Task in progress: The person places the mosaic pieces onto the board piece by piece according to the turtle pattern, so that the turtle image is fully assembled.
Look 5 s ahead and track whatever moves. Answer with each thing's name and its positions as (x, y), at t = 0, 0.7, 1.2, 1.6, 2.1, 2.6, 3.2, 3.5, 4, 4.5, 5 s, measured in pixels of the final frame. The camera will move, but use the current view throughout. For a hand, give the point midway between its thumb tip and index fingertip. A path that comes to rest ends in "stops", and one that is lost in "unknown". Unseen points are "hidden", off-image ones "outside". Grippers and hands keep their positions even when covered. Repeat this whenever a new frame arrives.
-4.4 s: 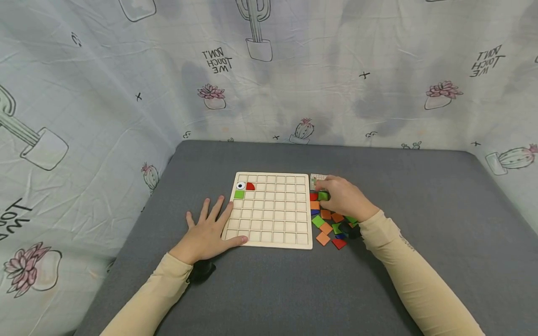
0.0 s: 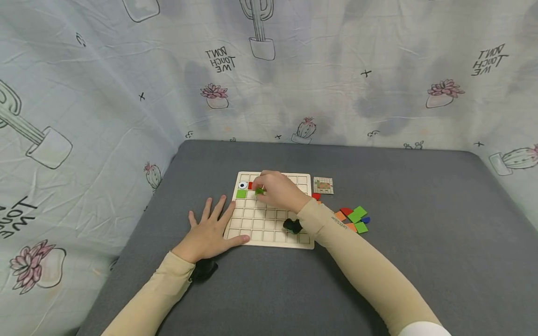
right hand: (252, 195) (244, 195) (244, 196) (245, 197) (247, 197) (259, 198) (283, 203) (299, 207) (321, 216) (346, 212) (358, 211)

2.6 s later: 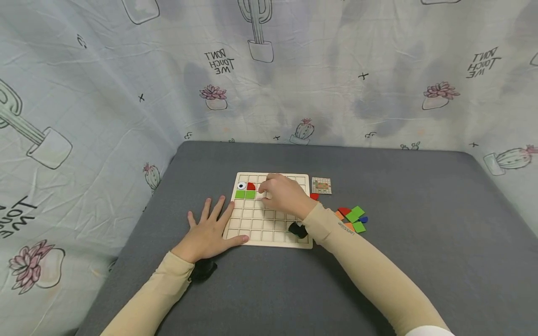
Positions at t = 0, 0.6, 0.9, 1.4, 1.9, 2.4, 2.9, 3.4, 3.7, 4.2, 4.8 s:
right hand: (258, 198) (282, 203) (298, 208) (320, 216) (344, 212) (356, 211) stops

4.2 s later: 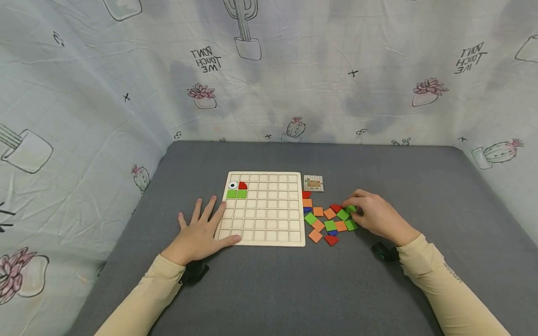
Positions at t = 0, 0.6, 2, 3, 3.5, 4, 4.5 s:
green square tile: (351, 209) (352, 208) (292, 205) (255, 201) (242, 202) (235, 204) (235, 204)
right hand: (347, 212) (347, 212) (287, 211) (247, 207) (233, 207) (227, 208) (229, 207)

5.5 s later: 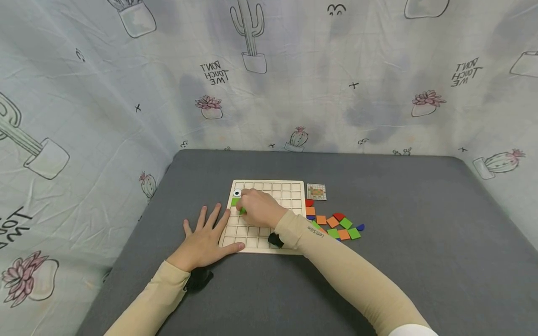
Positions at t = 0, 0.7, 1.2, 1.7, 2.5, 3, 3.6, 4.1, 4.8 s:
right hand: (236, 213) (241, 213) (255, 215) (272, 216) (310, 205) (328, 200) (333, 212) (333, 216) (334, 217)

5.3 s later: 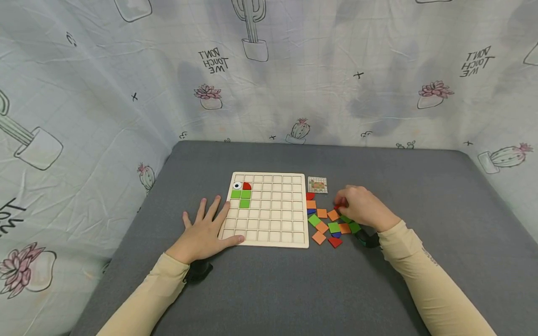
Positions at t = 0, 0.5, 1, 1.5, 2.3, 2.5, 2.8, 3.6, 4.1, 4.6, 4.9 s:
red quarter-circle tile: (340, 205) (340, 203) (341, 204) (340, 204) (331, 201) (322, 202) (310, 204) (264, 209) (247, 210) stops
right hand: (336, 210) (334, 212) (334, 207) (335, 211) (325, 210) (318, 211) (304, 211) (258, 215) (241, 215) stops

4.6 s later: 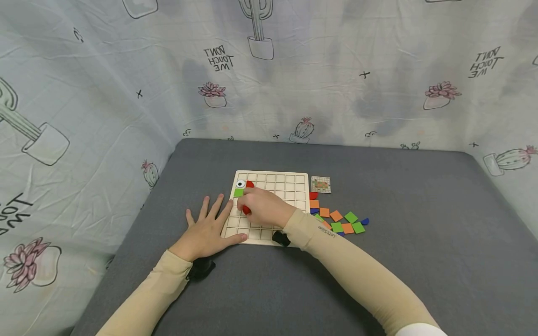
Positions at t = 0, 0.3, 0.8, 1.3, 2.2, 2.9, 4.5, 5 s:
right hand: (241, 214) (241, 214) (242, 214) (242, 215) (264, 217) (292, 216) (320, 214) (322, 216)

